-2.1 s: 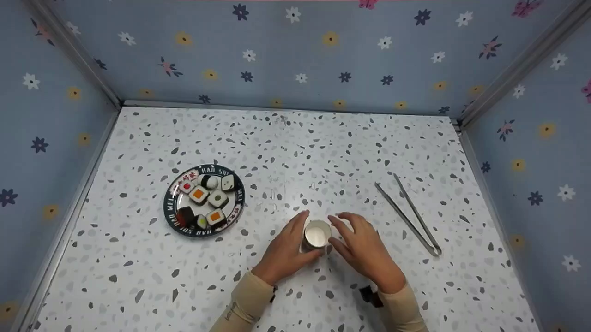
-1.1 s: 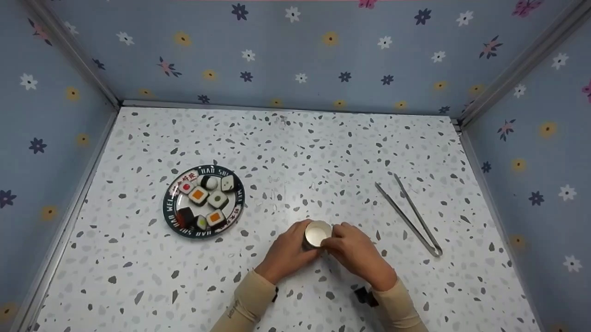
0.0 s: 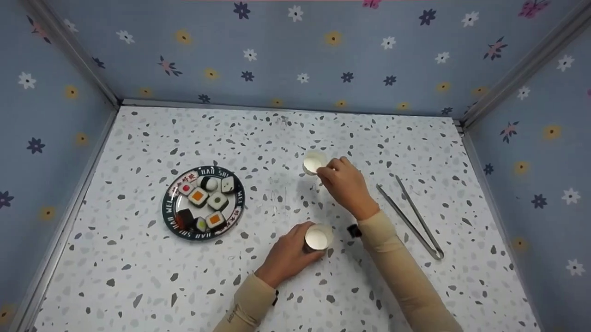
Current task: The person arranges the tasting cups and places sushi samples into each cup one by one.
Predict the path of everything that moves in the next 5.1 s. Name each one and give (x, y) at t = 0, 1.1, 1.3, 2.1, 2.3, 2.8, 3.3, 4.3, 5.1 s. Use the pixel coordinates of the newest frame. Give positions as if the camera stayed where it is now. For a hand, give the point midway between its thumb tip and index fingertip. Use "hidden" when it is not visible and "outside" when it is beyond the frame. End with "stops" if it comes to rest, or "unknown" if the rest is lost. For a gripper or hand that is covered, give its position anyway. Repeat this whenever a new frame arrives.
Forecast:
white patterned paper cup: (315, 163) (294, 148) stops
green paper cup: (319, 238) (319, 238) (319, 238) (319, 238) (319, 238) (318, 237) (318, 238) (326, 204) (319, 147)
right hand: (312, 170) (293, 150) (299, 155) (319, 216) (313, 233) (316, 247) (320, 247) (322, 213) (314, 154)

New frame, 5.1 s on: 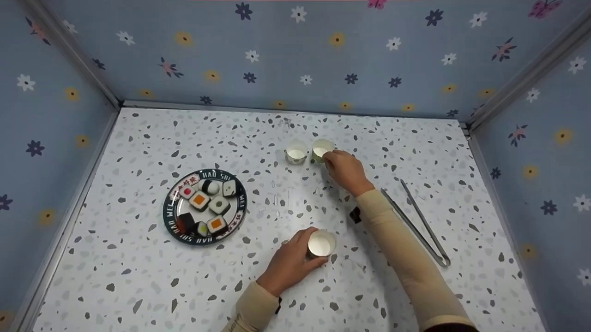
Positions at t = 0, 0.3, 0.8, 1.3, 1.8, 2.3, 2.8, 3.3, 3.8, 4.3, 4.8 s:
green paper cup: (321, 244) (321, 244) (321, 244) (321, 244) (321, 244) (321, 244) (321, 243) (322, 243) (323, 242) (328, 228) (343, 185)
right hand: (318, 157) (314, 156) (314, 154) (322, 167) (328, 208) (322, 237) (325, 246) (323, 251) (324, 250) (329, 234) (340, 192)

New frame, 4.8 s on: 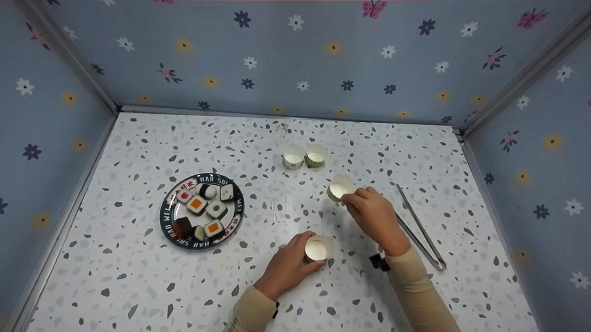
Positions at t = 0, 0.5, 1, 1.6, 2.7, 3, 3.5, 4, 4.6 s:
green paper cup: (340, 189) (343, 160) stops
right hand: (337, 196) (337, 167) (332, 164) (338, 164) (315, 256) (316, 256) (317, 256) (318, 257) (323, 249)

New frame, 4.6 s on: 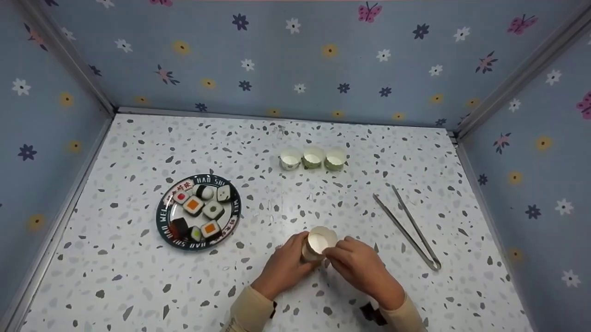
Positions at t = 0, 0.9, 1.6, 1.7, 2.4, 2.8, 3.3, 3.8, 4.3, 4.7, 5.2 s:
pinkish brown paper cup: (320, 242) (357, 178) (357, 162) stops
right hand: (319, 249) (353, 183) (349, 167) (349, 167) (349, 178) (341, 201) (320, 244) (314, 258) stops

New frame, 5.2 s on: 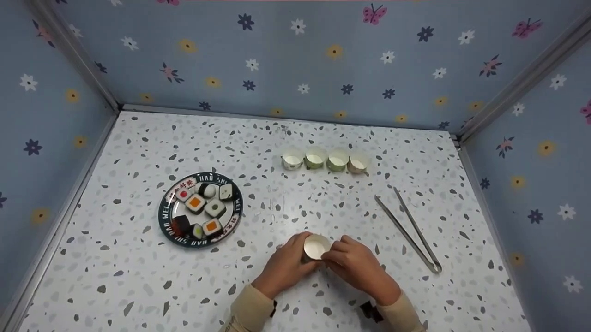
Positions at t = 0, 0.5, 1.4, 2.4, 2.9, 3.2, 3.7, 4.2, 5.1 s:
green paper cup: (317, 247) (328, 211) (295, 177) stops
pink patterned paper cup: hidden (315, 250) (315, 250) (315, 250) (314, 249) (314, 249) (318, 245) (328, 202) (318, 178)
right hand: (317, 256) (327, 219) (292, 182) (310, 234) (318, 257) (318, 257) (320, 251) (327, 208) (317, 184)

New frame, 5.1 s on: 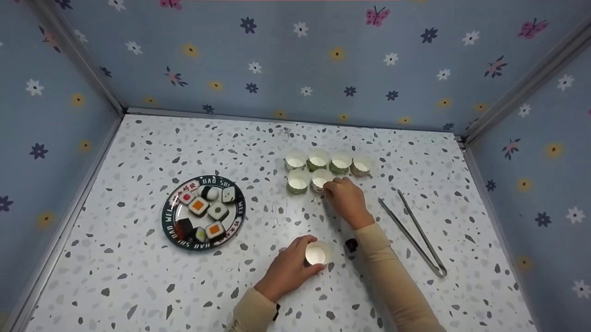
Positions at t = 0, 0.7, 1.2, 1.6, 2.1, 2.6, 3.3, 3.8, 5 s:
pink patterned paper cup: (318, 254) (318, 254) (318, 254) (318, 253) (318, 253) (318, 252) (348, 207) (346, 184) (345, 184)
right hand: (320, 186) (327, 196) (326, 243) (318, 261) (316, 261) (317, 262) (346, 215) (341, 189) (340, 215)

